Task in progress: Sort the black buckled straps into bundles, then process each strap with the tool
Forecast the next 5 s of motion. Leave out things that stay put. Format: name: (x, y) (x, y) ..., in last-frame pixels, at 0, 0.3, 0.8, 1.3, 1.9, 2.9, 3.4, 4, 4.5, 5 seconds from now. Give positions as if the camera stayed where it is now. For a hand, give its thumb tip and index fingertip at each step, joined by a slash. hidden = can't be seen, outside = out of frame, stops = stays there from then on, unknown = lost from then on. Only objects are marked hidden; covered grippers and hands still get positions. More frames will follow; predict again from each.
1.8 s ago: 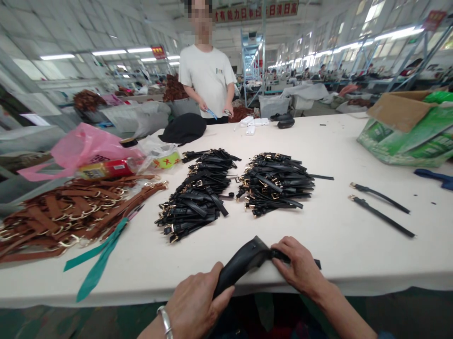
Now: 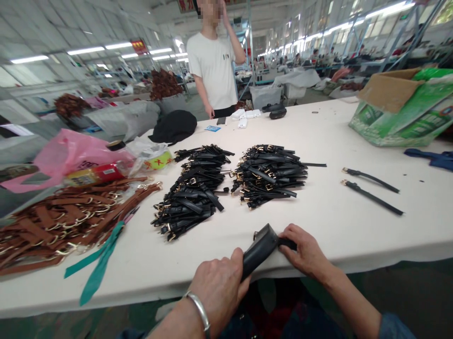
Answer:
black electric trimmer: (256, 252) (233, 246) (246, 252) (252, 249) (250, 251) (243, 255) (246, 257) (227, 261) (225, 262) (219, 265)
black buckled strap: (287, 243) (286, 243) (285, 243) (286, 242) (285, 243) (282, 248) (285, 247) (280, 248) (277, 247) (275, 249)
left hand: (241, 273)/(236, 265) (222, 267)/(216, 264) (235, 275)/(230, 266) (239, 271)/(233, 262) (239, 271)/(232, 263) (230, 276)/(225, 265) (231, 278)/(225, 269) (211, 287)/(208, 279) (213, 286)/(208, 282) (206, 291)/(202, 287)
right hand: (283, 248)/(278, 242) (284, 249)/(277, 243) (283, 249)/(277, 244) (284, 248)/(278, 242) (283, 248)/(279, 243) (279, 253)/(275, 251) (280, 253)/(278, 240) (280, 253)/(270, 244) (267, 243)/(266, 246) (259, 236)/(261, 242)

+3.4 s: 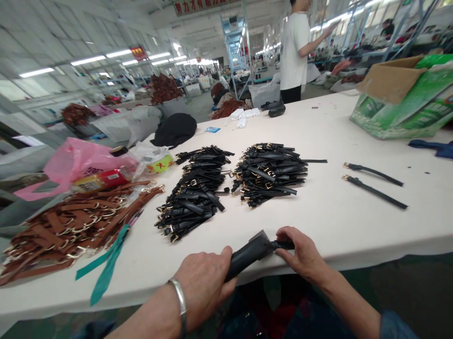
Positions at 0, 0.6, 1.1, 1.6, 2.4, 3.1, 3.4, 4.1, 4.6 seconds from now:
black electric trimmer: (246, 255) (228, 259) (226, 260) (220, 264) (226, 255) (233, 254) (229, 259) (228, 264) (233, 253)
black buckled strap: (285, 245) (278, 247) (272, 246) (266, 249) (266, 247) (271, 245) stops
left hand: (231, 276)/(225, 267) (212, 285)/(210, 277) (214, 284)/(210, 281) (207, 289)/(204, 285) (214, 275)/(210, 274) (223, 277)/(218, 272) (218, 284)/(214, 276) (217, 290)/(214, 284) (223, 277)/(220, 274)
right hand: (281, 250)/(279, 238) (280, 250)/(270, 242) (267, 241)/(267, 244) (260, 234)/(261, 241) (272, 249)/(261, 238) (269, 247)/(267, 244) (270, 248)/(267, 245) (285, 250)/(278, 245) (282, 251)/(276, 246)

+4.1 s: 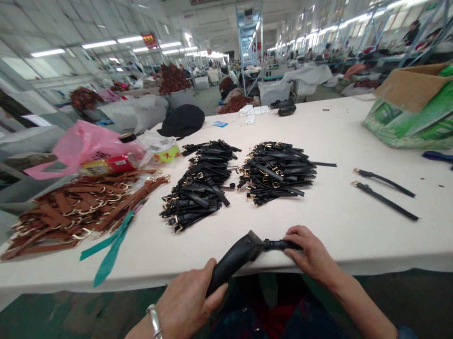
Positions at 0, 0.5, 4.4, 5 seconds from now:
black electric trimmer: (234, 259) (239, 249) (242, 265) (248, 249)
black buckled strap: (287, 245) (286, 245) (374, 193) (374, 193)
left hand: (223, 283)/(219, 277) (229, 271)/(225, 268) (228, 293)/(224, 274) (241, 267)/(234, 263)

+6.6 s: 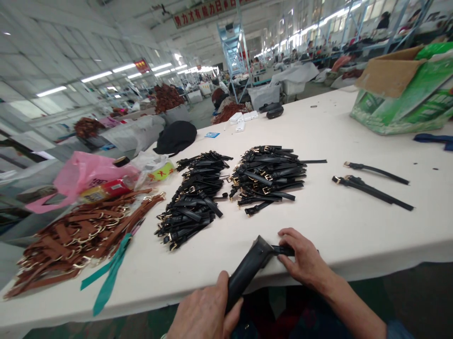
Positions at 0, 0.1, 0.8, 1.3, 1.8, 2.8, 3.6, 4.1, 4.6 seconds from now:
black electric trimmer: (246, 270) (253, 264) (250, 263) (243, 274) (250, 255) (237, 262) (238, 260) (242, 268) (247, 276)
left hand: (233, 297)/(228, 280) (238, 290)/(232, 276) (237, 291)/(231, 280) (230, 300)/(226, 286) (240, 280)/(233, 273) (226, 289)/(222, 279) (228, 286)/(222, 279) unknown

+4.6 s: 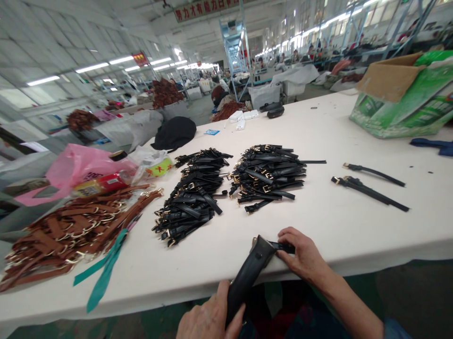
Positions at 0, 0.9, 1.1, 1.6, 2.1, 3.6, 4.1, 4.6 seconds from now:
black electric trimmer: (247, 273) (250, 261) (250, 253) (244, 249) (237, 256) hidden hidden hidden
black buckled strap: (286, 248) (287, 248) (286, 248) (286, 248) (283, 248) (345, 194) stops
black buckled strap: (259, 204) (259, 204) (259, 204) (259, 204) (259, 204) (256, 207) (258, 208) (275, 240)
left hand: (233, 307)/(230, 289) (238, 288)/(233, 278) (240, 279)/(234, 271) (235, 273)/(228, 270) (229, 281)/(224, 277) unknown
right hand: (281, 251)/(279, 249) (285, 255)/(278, 247) (285, 253)/(278, 245) (283, 253)/(276, 247) (276, 250)/(274, 247) (257, 213)/(251, 205) (258, 213)/(256, 209) (269, 243)/(263, 237)

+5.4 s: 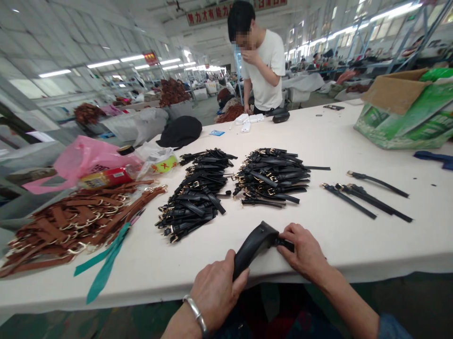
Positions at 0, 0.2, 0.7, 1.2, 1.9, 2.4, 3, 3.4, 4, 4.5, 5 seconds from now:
black electric trimmer: (251, 247) (250, 252) (251, 244) (255, 250) (233, 263) (240, 260) (237, 272) (238, 270) (232, 267) (239, 255) (237, 266)
black buckled strap: (289, 246) (290, 245) (291, 245) (290, 246) (283, 251) stops
left hand: (244, 269)/(236, 265) (240, 276)/(233, 269) (243, 264)/(235, 263) (246, 274)/(239, 267) (222, 288)/(217, 285) (228, 286)/(223, 276) (222, 300)/(218, 283) (225, 298)/(221, 284) (222, 293)/(216, 284) (230, 276)/(223, 274) (226, 293)/(220, 284)
right hand: (282, 246)/(279, 242) (283, 246)/(281, 242) (282, 246)/(282, 244) (282, 246)/(281, 244) (276, 255)/(272, 252) (277, 256)/(268, 242) (276, 255)/(269, 249) (276, 257)/(269, 249) (275, 256)/(271, 250) (277, 257)/(274, 248) (279, 258)/(275, 253)

